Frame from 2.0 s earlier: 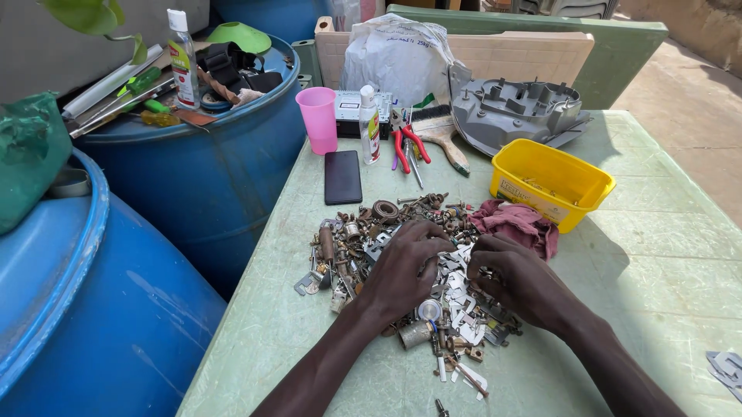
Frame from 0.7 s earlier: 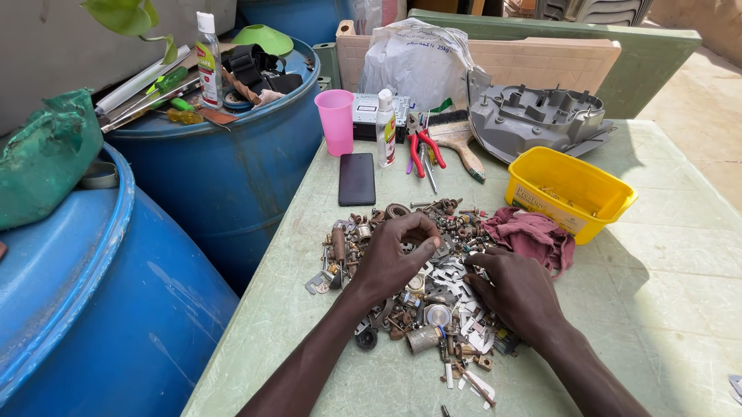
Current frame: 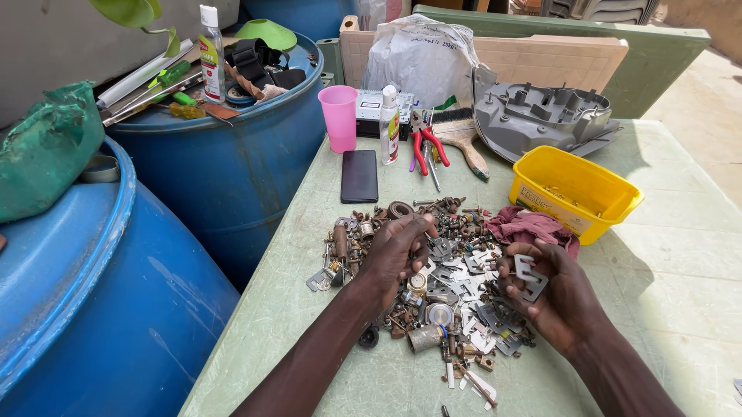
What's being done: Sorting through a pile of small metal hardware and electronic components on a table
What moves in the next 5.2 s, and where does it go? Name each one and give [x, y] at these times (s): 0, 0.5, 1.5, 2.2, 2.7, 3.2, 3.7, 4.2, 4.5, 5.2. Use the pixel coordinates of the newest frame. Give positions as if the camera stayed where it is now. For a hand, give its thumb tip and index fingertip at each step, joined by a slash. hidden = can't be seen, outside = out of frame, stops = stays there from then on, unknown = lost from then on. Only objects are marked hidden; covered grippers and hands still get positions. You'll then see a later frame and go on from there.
bunch of flat notched metal plates: [530, 278] hidden hidden [535, 277] [515, 279] [506, 287] [531, 277] [542, 280] [549, 281] [564, 285]
small handful of gray metal pieces: hidden hidden hidden [405, 236] [430, 252] [391, 227] [358, 205] [379, 226] hidden hidden
bent white wire: hidden hidden hidden [423, 238] [447, 253] [449, 248] [400, 252] [524, 252] stops
left hand: [432, 217]/[434, 235] [459, 294]/[463, 287] [453, 229]/[447, 231] [410, 198]/[413, 209] [450, 223]/[451, 231] [438, 218]/[445, 227] [343, 180]/[361, 190] [377, 200]/[387, 197] [485, 290]/[477, 300] [473, 277]/[464, 274]
right hand: [532, 242]/[511, 253] [482, 319]/[487, 318] [466, 291]/[467, 279] [520, 248]/[522, 256] [475, 268]/[468, 262] [463, 278]/[465, 288] [489, 270]/[492, 281] [508, 317]/[524, 315] [495, 316]/[511, 324] [528, 269]/[532, 277]

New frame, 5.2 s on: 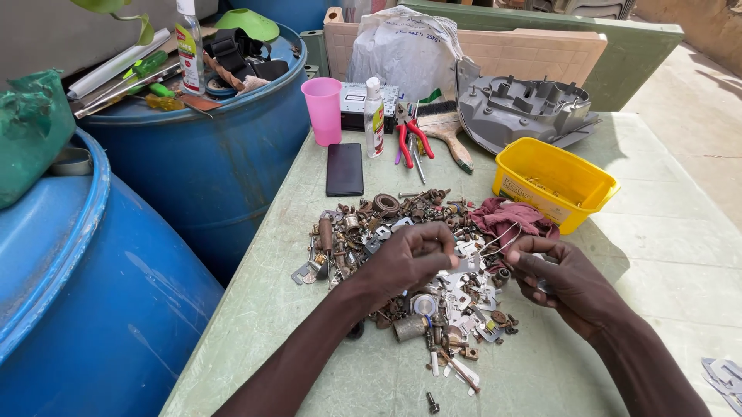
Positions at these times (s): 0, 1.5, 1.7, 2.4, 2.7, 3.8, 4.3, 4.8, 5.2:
bunch of flat notched metal plates: [543, 271] [494, 274] [489, 270] [475, 256] [471, 253] [467, 257] [483, 259] [485, 261] [464, 270]
small handful of gray metal pieces: hidden hidden hidden hidden hidden hidden hidden [379, 218] [381, 233]
left hand: [454, 265]/[445, 261] [401, 207]/[400, 211] [400, 218]/[404, 220] [393, 225]/[395, 228] [401, 227]/[406, 230] [410, 228]/[416, 229] [399, 237]/[395, 230] [378, 191]/[387, 210] [382, 198]/[389, 206]
right hand: [508, 257]/[513, 265] [474, 242]/[481, 255] [440, 245]/[440, 245] [464, 231]/[455, 224] [476, 228]/[463, 229] [440, 238]/[441, 243] [483, 211]/[475, 235] [468, 223]/[457, 221] [455, 230]/[441, 238]

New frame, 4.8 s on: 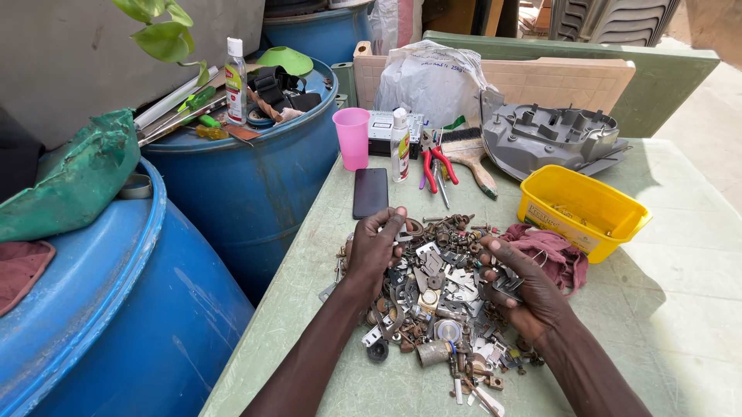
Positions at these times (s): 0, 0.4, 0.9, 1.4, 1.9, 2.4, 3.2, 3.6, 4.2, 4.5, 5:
bunch of flat notched metal plates: [506, 281] [484, 289] [470, 309] [674, 371] outside outside stops
left hand: [401, 211]/[410, 229] [405, 218]/[411, 226] [467, 253]/[485, 223] [482, 275]/[490, 217] [453, 243]/[456, 204] [409, 241]/[425, 224] [408, 253]/[420, 253] [423, 273]/[431, 265] [402, 266]/[416, 265] [397, 251]/[416, 257] [402, 251]/[417, 255]
right hand: [490, 244]/[479, 242] [476, 251]/[462, 258] [470, 261]/[452, 266] [650, 321]/[647, 308] outside [584, 298]/[571, 283] [453, 266]/[454, 263] [466, 256]/[457, 250] [438, 275]/[424, 270] [424, 275]/[423, 280] [441, 258]/[433, 260]

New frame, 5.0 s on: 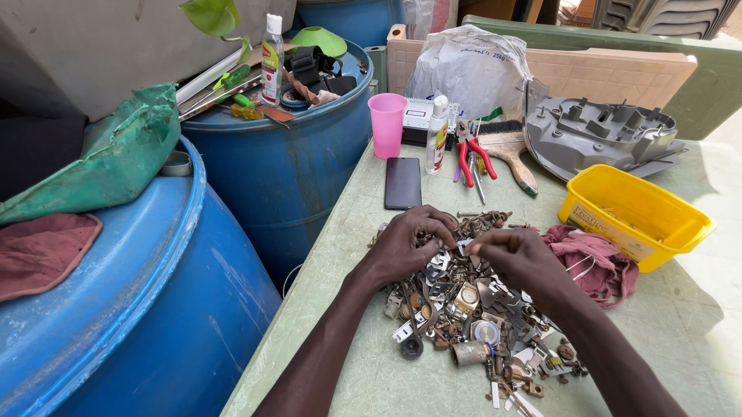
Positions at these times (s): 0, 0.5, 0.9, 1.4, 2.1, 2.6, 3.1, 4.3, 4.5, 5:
curved dark metal strip: [431, 303] [431, 303] [424, 295] [420, 280] [435, 302] [574, 272] [563, 297] [675, 194] hidden hidden
left hand: [438, 243]/[455, 248] [427, 282]/[435, 289] [428, 278]/[430, 284] [416, 257]/[419, 260] [402, 264]/[415, 268] [439, 286]/[449, 284] [474, 307]/[462, 285] [472, 263]/[482, 234] [467, 255]/[475, 215] [461, 259]/[470, 219]
right hand: [479, 253]/[469, 254] [447, 301]/[434, 302] [432, 307]/[429, 305] [432, 296]/[437, 302] [442, 311]/[439, 320] [555, 252]/[562, 281] [550, 279]/[537, 281] [656, 152]/[655, 174] [610, 188]/[619, 200] [549, 264]/[547, 269]

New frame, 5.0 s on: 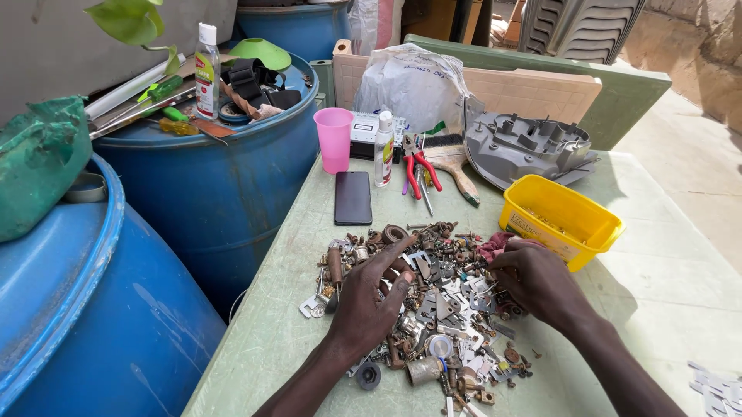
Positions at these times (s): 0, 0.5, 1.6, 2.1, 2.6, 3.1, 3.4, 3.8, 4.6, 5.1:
metal cylinder with blue end: [424, 371] [424, 371] [424, 371] [427, 369] [441, 308] [453, 278] [446, 278] [443, 276] [449, 278] [463, 284]
left hand: [409, 275]/[416, 234] [404, 283]/[416, 272] [416, 318]/[409, 309] [418, 306]/[416, 306] [412, 256]/[409, 252] [454, 295]/[463, 271] [438, 290]/[453, 269] [432, 284]/[449, 261] [434, 289]/[449, 265] [457, 292]/[466, 268]
right hand: [492, 271]/[491, 276] [489, 278]/[490, 279] [483, 270]/[473, 285] [435, 386]/[429, 360] [446, 300]/[447, 312] [457, 291]/[461, 278] [456, 294]/[465, 289] [459, 291]/[462, 282] [461, 287]/[462, 295] [465, 288]/[445, 280]

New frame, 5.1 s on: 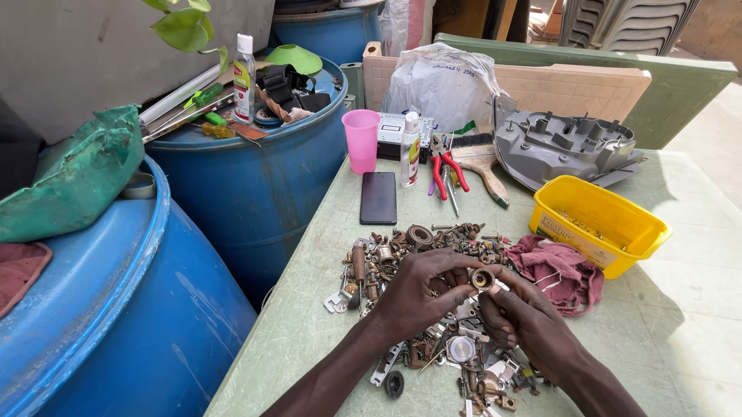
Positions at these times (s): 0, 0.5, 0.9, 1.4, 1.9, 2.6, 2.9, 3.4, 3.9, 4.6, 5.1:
metal cylinder with blue end: [481, 280] [479, 274] [588, 186] [583, 224] stops
round silver cap: [460, 349] [460, 349] [460, 349] [460, 349] [460, 349] [460, 349] [460, 349] [459, 330] [460, 332] [460, 332] hidden
small brass fittings: hidden hidden hidden hidden hidden hidden hidden hidden [482, 378] [484, 381] [541, 308]
left hand: [476, 288]/[486, 264] [475, 285]/[484, 265] [451, 257]/[463, 251] [470, 278]/[472, 243] [487, 290]/[499, 256] [440, 338]/[439, 337] [432, 354]/[432, 341] [439, 321]/[440, 322] [442, 282]/[460, 290] [438, 258]/[428, 272] [467, 342]/[467, 342]
right hand: [486, 286]/[466, 277] [477, 293]/[463, 273] [574, 194]/[589, 201] [498, 289]/[490, 268] [503, 305]/[503, 311] [527, 286]/[498, 297] [470, 359]/[479, 363] [479, 341]/[481, 342] [470, 359]/[461, 363] [482, 374]/[488, 381] [550, 306]/[545, 297]

